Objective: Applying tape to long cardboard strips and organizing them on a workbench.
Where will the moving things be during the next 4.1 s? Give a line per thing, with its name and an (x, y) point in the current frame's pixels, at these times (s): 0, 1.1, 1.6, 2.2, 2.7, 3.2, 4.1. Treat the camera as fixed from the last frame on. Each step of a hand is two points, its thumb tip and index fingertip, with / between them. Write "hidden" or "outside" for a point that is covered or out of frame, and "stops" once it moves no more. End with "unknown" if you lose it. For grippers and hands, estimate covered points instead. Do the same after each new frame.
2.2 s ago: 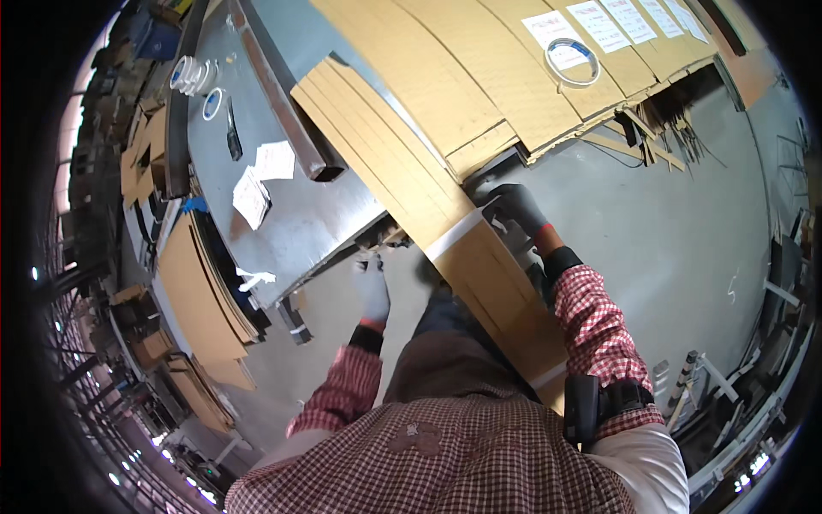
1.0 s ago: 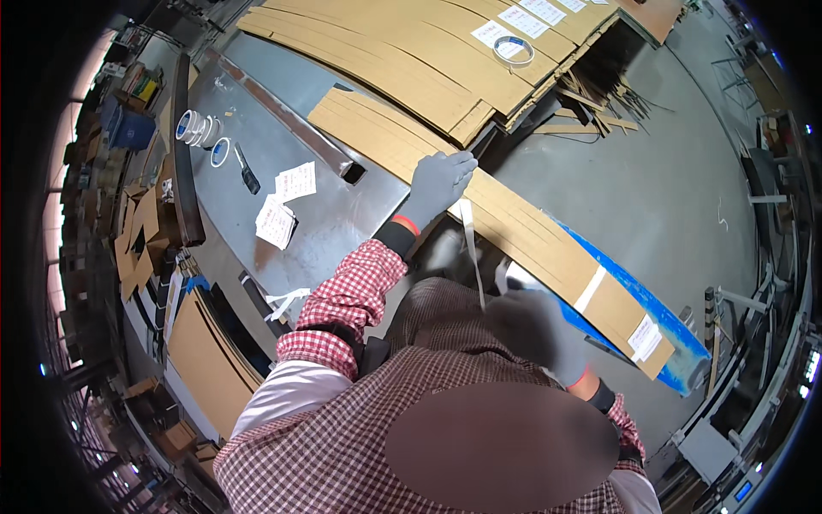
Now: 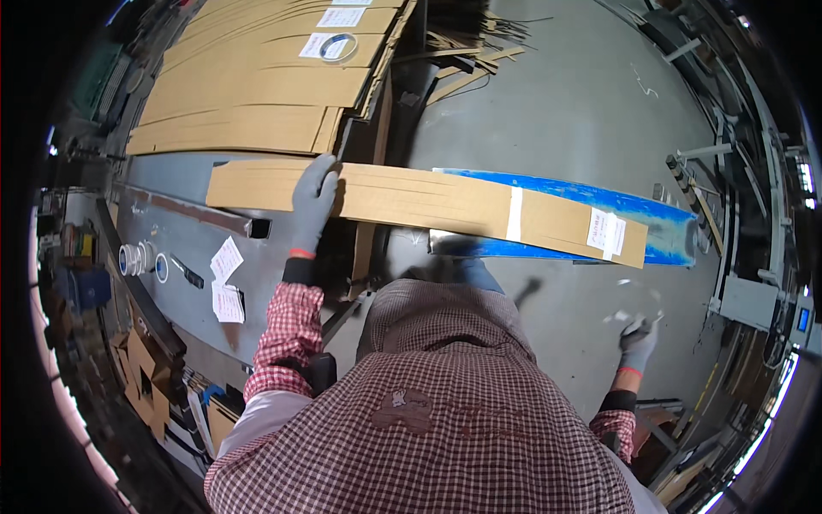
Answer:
bundle of long cardboard strips: (421, 199) (427, 200) (451, 203) (503, 183) (473, 194) (481, 170) (480, 205)
white tape strip: (638, 319) (478, 231) (548, 282) (508, 245) (502, 240) (497, 236) (642, 229)
white tape strip: (611, 235) (611, 235) (619, 246) (604, 215) (579, 206) (565, 181) (612, 231)
white paper label with red writing: (606, 231) (606, 231) (616, 241) (599, 209) (575, 198) (560, 175) (607, 227)
left hand: (331, 174)/(332, 161) (503, 193)/(502, 180) (529, 254)/(556, 209) (492, 230)/(536, 167) (489, 242)/(519, 159) (481, 224)/(515, 143) (493, 240)/(529, 181)
right hand: (653, 313)/(650, 310) (542, 290)/(539, 285) (547, 286)/(543, 280) (546, 239)/(541, 231) (520, 220)/(518, 214) (511, 212)/(511, 207) (649, 256)/(648, 251)

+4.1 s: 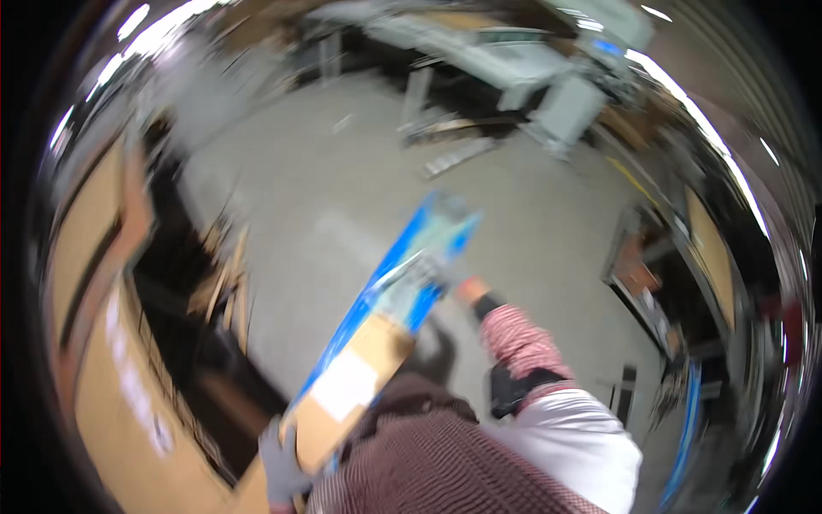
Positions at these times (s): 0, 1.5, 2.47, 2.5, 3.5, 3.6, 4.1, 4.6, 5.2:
bundle of long cardboard strips: (306, 443) (274, 490) (268, 488) (266, 489) (267, 501) (268, 506) (273, 505) (285, 500) (277, 501)
white tape strip: (405, 271) (273, 438) hidden hidden hidden hidden (257, 461) (251, 466) (260, 465)
white tape strip: (351, 382) (326, 421) (319, 434) (317, 437) hidden hidden (312, 449) (319, 446) (313, 442)
white paper label with red writing: (344, 387) (322, 426) (313, 439) (311, 442) (307, 456) (304, 463) (307, 455) (313, 451) (308, 448)
left hand: (326, 463)/(290, 423) (318, 485)/(310, 482) (286, 509)/(280, 487) (281, 512)/(276, 490) (282, 497)/(281, 490) (281, 502)/(279, 494) (284, 498)/(283, 491) (291, 499)/(291, 489) (293, 511)/outside
right hand: (433, 274)/(429, 270) (259, 457)/(267, 448) (285, 474)/(295, 477) (285, 475)/(295, 478) (295, 429)/(291, 426) (277, 387)/(278, 385) (273, 469)/(265, 471) (268, 474)/(262, 476) (266, 468)/(269, 464)

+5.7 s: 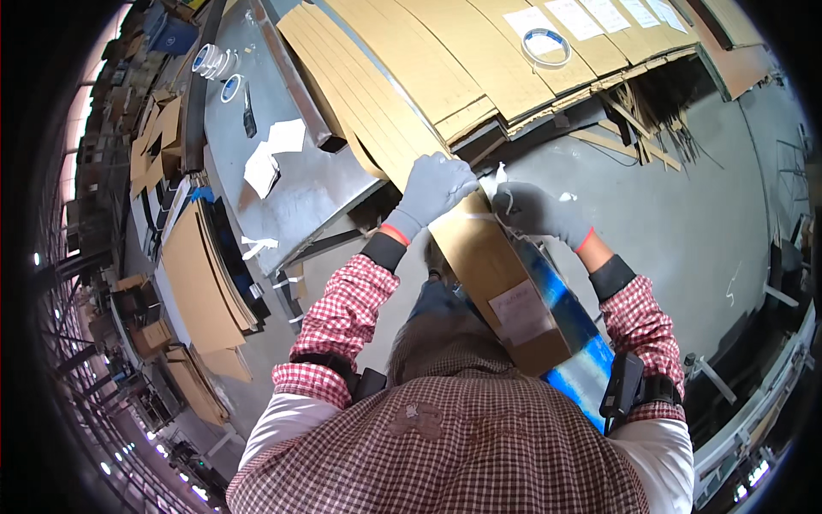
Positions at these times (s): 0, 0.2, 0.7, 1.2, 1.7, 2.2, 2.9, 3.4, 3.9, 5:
bundle of long cardboard strips: (411, 154) (414, 154) (411, 158) (442, 175) (447, 160) (444, 176) (425, 157) stops
white tape strip: (496, 180) (512, 178) (603, 212) (580, 315) (588, 336) (630, 387) (658, 369) (480, 337) (336, 351) (256, 268)
white tape strip: (478, 217) (480, 220) (528, 234) (567, 344) (570, 348) (624, 395) (657, 376) (480, 337) (336, 351) (256, 268)
white tape strip: (527, 317) (527, 317) (527, 317) (525, 320) (528, 317) (559, 330) (565, 361) hidden hidden hidden
white paper label with red writing: (523, 312) (523, 312) (523, 312) (523, 311) (529, 306) (561, 316) (551, 360) stops
left hand: (475, 186)/(466, 183) (478, 185)/(469, 183) (450, 173)/(452, 161) (400, 216)/(416, 214) (401, 168)/(406, 169) (404, 163)/(405, 162) (417, 195)/(418, 191) (477, 374)/(502, 330) (308, 314)/(282, 278) (254, 273)/(259, 242)
right hand: (503, 212)/(499, 210) (511, 217)/(513, 214) (645, 288)/(652, 271) (567, 335)/(574, 337) (572, 340)/(571, 339) (632, 369)/(620, 355) (646, 379)/(648, 375) (468, 369)/(471, 342) (338, 332)/(330, 328) (242, 318)/(225, 282)

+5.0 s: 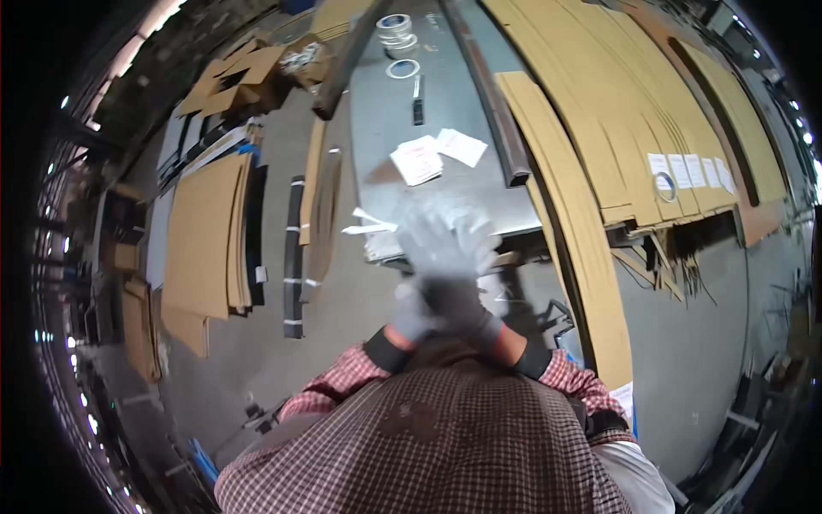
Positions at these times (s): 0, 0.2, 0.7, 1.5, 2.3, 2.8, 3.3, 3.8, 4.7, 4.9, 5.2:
bundle of long cardboard strips: (584, 231) (584, 231) (584, 231) (584, 231) (589, 232) (581, 236) (587, 244) (583, 247) (588, 243) stops
white tape strip: (469, 244) (477, 279) (487, 321) hidden hidden hidden hidden hidden hidden hidden hidden
white tape strip: (469, 244) (477, 279) (487, 321) hidden hidden hidden hidden hidden hidden hidden hidden
left hand: (452, 247)/(459, 222) (440, 302)/(448, 281) (456, 301)/(464, 299) (538, 275)/(542, 267) (556, 245)/(557, 246) (545, 235)/(543, 250) (539, 232)/(530, 208) (532, 192)/(529, 188) (591, 287)/(576, 257) (592, 267)/(571, 238) (592, 257)/(569, 229)
right hand: (421, 285)/(428, 238) (412, 315)/(425, 260) (482, 322)/(482, 309) (605, 276)/(595, 275) (604, 277)/(587, 263) (598, 275)/(583, 260) (604, 286)/(589, 268) (601, 287)/(585, 265) (599, 296)/(587, 274) stops

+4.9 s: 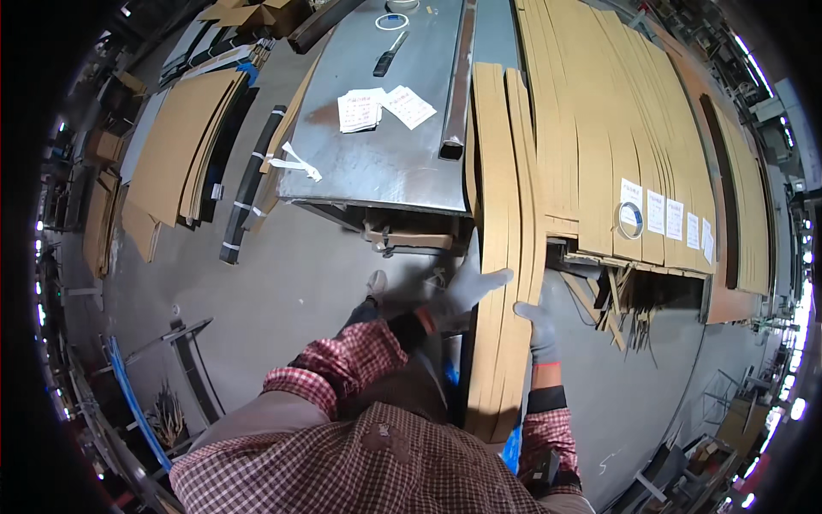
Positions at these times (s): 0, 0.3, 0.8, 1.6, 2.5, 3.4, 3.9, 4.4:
bundle of long cardboard strips: (511, 244) (508, 239) (510, 243) (505, 253) (504, 253) (492, 265) (495, 267) (510, 214)
white tape strip: hidden hidden hidden hidden hidden (463, 451) (477, 452) (491, 356)
white paper label with red writing: hidden hidden hidden hidden hidden (466, 445) (483, 449) (496, 348)
left hand: (507, 269)/(495, 231) (509, 257)/(494, 220) (509, 254)/(483, 224) (504, 231)/(484, 208) (501, 232)/(475, 206) (467, 163)/(473, 139) (479, 208)/(491, 181) (449, 151)/(443, 138)
right hand: (512, 306)/(507, 275) (508, 310)/(505, 282) (512, 297)/(506, 269) (505, 299)/(501, 269) (502, 302)/(499, 275) (473, 507)/(471, 506) (477, 480)/(474, 467) (481, 401)/(485, 390)

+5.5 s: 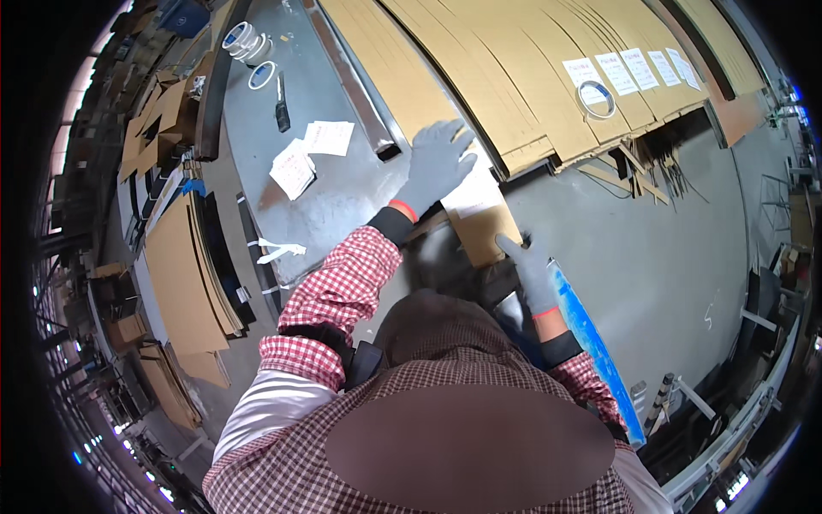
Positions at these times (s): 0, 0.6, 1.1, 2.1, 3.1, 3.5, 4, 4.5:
bundle of long cardboard strips: (411, 103) (411, 84) (423, 91) (423, 102) (418, 95) (423, 86) stops
white tape strip: (473, 198) (474, 195) (483, 196) (485, 283) (517, 290) (555, 405) (504, 360) (454, 313)
white paper label with red writing: (470, 190) (473, 190) (473, 190) (473, 190) (473, 190) (477, 186) (400, 142) (349, 130)
left hand: (469, 155)/(468, 131) (475, 158)/(478, 138) (482, 158)/(485, 139) (481, 160)/(483, 141) (474, 160)/(475, 140) (476, 178)/(463, 131) (405, 172)/(396, 124) (391, 159)/(370, 126)
right hand: (510, 230)/(517, 220) (487, 185)/(495, 191) (509, 187)/(509, 195) (463, 308)/(474, 305) (581, 370)/(580, 379) (586, 376)/(594, 365) (475, 362)/(469, 348) (513, 257)/(502, 265)

